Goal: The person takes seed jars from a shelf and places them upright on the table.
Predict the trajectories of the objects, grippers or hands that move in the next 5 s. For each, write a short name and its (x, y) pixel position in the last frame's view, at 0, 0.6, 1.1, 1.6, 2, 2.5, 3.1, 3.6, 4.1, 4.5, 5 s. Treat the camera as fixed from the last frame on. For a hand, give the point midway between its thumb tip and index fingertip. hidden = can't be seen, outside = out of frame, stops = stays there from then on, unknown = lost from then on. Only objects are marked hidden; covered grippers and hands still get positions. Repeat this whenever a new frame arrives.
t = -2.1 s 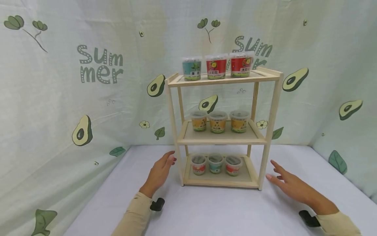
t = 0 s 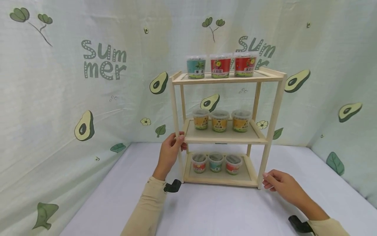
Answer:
right hand: (266, 180) (262, 181) (256, 179) (252, 178) (249, 176) (247, 174) (244, 171) (244, 169) (242, 166) (242, 163) (238, 162)

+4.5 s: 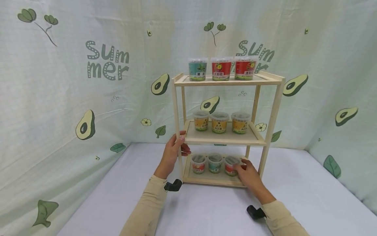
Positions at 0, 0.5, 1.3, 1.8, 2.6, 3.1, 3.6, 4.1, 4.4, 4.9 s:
seed jar with red label: (232, 166) (232, 165) (233, 165) (234, 165) (233, 167) (232, 168) (230, 170) (226, 171) (222, 172) (218, 174)
right hand: (241, 164) (237, 163) (238, 163) (239, 162) (240, 162) (238, 164) (236, 165) (231, 166) (228, 167) (222, 169)

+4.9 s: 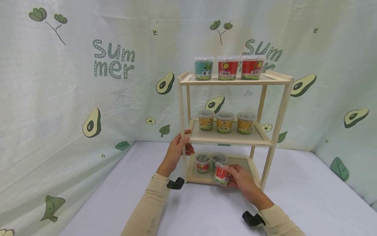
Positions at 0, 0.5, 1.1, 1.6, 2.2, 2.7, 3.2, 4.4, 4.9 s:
seed jar with red label: (223, 174) (216, 176) (206, 177) (199, 179) (196, 181) stops
right hand: (227, 170) (220, 171) (210, 172) (202, 176) (198, 179) (196, 178) stops

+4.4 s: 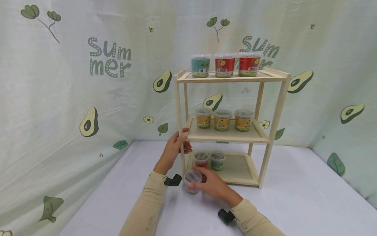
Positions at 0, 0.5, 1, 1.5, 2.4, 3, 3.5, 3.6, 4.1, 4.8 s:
right hand: (192, 178) (193, 178) (194, 178) (194, 178) (199, 173) (213, 170) (224, 165) (226, 163) (227, 157) (221, 155)

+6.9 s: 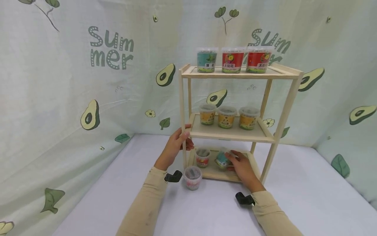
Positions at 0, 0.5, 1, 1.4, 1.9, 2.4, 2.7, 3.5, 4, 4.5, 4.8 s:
seed jar with teal label: (223, 159) (221, 162) (221, 164) (221, 165) (220, 167) (218, 168) (218, 169) (218, 169) (217, 171) (214, 177) (212, 178)
right hand: (231, 154) (228, 157) (228, 158) (227, 160) (225, 162) (224, 163) (224, 163) (224, 163) (223, 166) (218, 173) (214, 171)

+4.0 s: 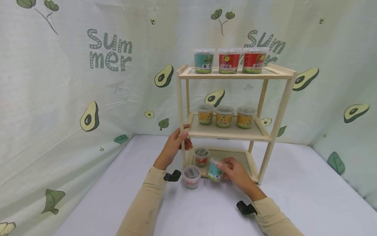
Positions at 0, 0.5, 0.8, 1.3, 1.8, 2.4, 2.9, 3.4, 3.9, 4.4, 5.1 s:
seed jar with teal label: (216, 170) (213, 176) (211, 177) (210, 178) stops
right hand: (222, 165) (216, 172) (213, 170) (210, 176) (209, 175) (210, 176) (212, 173) (218, 164) (214, 156) (213, 152) (208, 154)

